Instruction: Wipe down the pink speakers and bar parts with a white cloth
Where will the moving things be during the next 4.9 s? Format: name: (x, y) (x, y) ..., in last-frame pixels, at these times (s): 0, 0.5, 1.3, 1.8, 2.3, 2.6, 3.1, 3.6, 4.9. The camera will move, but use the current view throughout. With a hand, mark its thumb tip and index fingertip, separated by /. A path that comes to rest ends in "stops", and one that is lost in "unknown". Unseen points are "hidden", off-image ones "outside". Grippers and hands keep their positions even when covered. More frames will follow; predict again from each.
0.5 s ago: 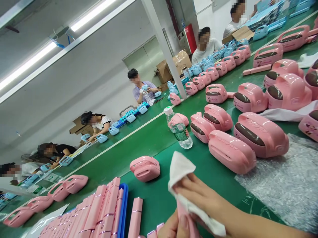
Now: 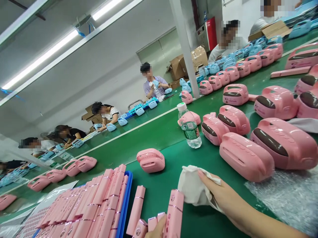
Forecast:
white cloth: (192, 186) (192, 200) (244, 160) (217, 161) (148, 132) (156, 136) (157, 144) (180, 165) (176, 171)
pink bar part: hidden (172, 191) (174, 179) (174, 179) (148, 152) (136, 140) (147, 135) (150, 138) (150, 138)
pink speaker with handle: (245, 157) (245, 157) (231, 146) (202, 158) (149, 124) (155, 126) (160, 127) stops
pink speaker with handle: (151, 160) (151, 160) (151, 160) (151, 160) (151, 160) (151, 160) (151, 160) (151, 160) (169, 189)

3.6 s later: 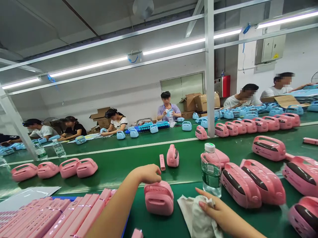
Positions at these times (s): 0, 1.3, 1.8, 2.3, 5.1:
white cloth: (199, 217) (200, 227) outside outside outside
pink speaker with handle: (159, 198) outside outside outside outside
left hand: (163, 180)/(161, 178) outside/(183, 208) outside/(181, 206) outside/(183, 209) (160, 230)/(167, 230)
right hand: (198, 200)/(193, 189) outside/(186, 237) outside outside/(190, 217) outside/(194, 229)

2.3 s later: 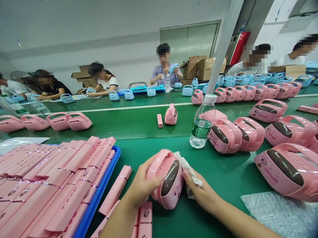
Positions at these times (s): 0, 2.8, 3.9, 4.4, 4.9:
white cloth: (188, 173) (187, 193) (184, 172) (186, 171) (181, 165)
pink speaker with handle: (165, 178) (166, 173) (160, 172) stops
left hand: (167, 176)/(167, 151) (142, 164)/(149, 164) (151, 173)/(156, 161) (150, 177)/(153, 164) (152, 176)/(155, 163)
right hand: (182, 175)/(173, 157) (189, 180)/(175, 165) (181, 175)/(173, 157) (182, 180)/(173, 159) (170, 190)/(165, 171)

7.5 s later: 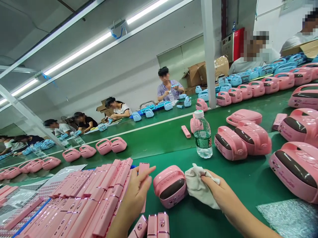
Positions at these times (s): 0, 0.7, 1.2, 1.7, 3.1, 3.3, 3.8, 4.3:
white cloth: (201, 186) hidden hidden (199, 194) (195, 197) (193, 195) stops
pink speaker with handle: (170, 186) (156, 136) stops
pink bar part: (143, 182) (146, 138) (148, 147) (161, 144) stops
bunch of three pink bar parts: (152, 226) (152, 226) (152, 226) (152, 226) (153, 167) (152, 167) (149, 170) (149, 170)
left hand: (150, 178)/(154, 170) (153, 132)/(151, 133) (147, 135)/(145, 135) (147, 143)/(142, 137) (158, 169)/(149, 162) (156, 165)/(148, 160) (130, 169)/(125, 167) (132, 168)/(129, 165)

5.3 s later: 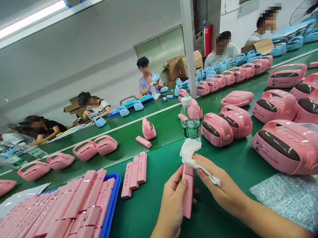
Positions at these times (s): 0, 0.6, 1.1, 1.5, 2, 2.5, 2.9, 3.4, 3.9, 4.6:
white cloth: (193, 153) (202, 157) (176, 180) (192, 161) (182, 166) (186, 173) (184, 180) (182, 183) (188, 181) (173, 191)
pink bar part: (188, 189) (183, 189) (179, 189) (181, 189) (179, 198) (152, 163) (150, 170) stops
pink bar part: hidden hidden hidden hidden hidden hidden hidden (78, 200) (117, 172) (173, 181)
left hand: (187, 175)/(186, 166) (182, 171)/(184, 173) (178, 174)/(179, 184) (174, 169)/(187, 173) (177, 173)/(186, 184) (154, 169)/(159, 162) (95, 185)/(87, 179) (82, 196)/(80, 196) (119, 172)/(116, 166) (154, 171)/(180, 174)
right hand: (197, 171)/(184, 160) (205, 152)/(194, 144) (188, 213)/(170, 200) (195, 171)/(182, 159) (187, 197)/(171, 183) (185, 186)/(179, 175) (185, 196)/(178, 184) (186, 200)/(175, 190) (187, 181)/(180, 174) (187, 216)/(169, 210)

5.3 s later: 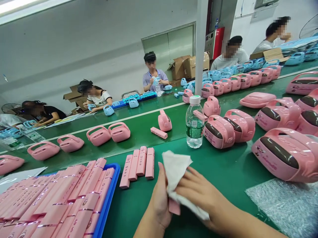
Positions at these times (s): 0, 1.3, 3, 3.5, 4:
white cloth: (177, 173) (202, 165) (201, 171) (196, 175) hidden
pink bar part: (175, 195) (171, 175) (166, 160) (159, 162) (159, 162)
left hand: (169, 163)/(181, 175) (176, 185)/(169, 164) (165, 173)/(174, 160) (130, 165)/(130, 159) (96, 174)/(91, 175)
right hand: (187, 204)/(170, 194) (203, 153)/(191, 147) (202, 155)/(190, 153) (199, 158)/(189, 159) unknown

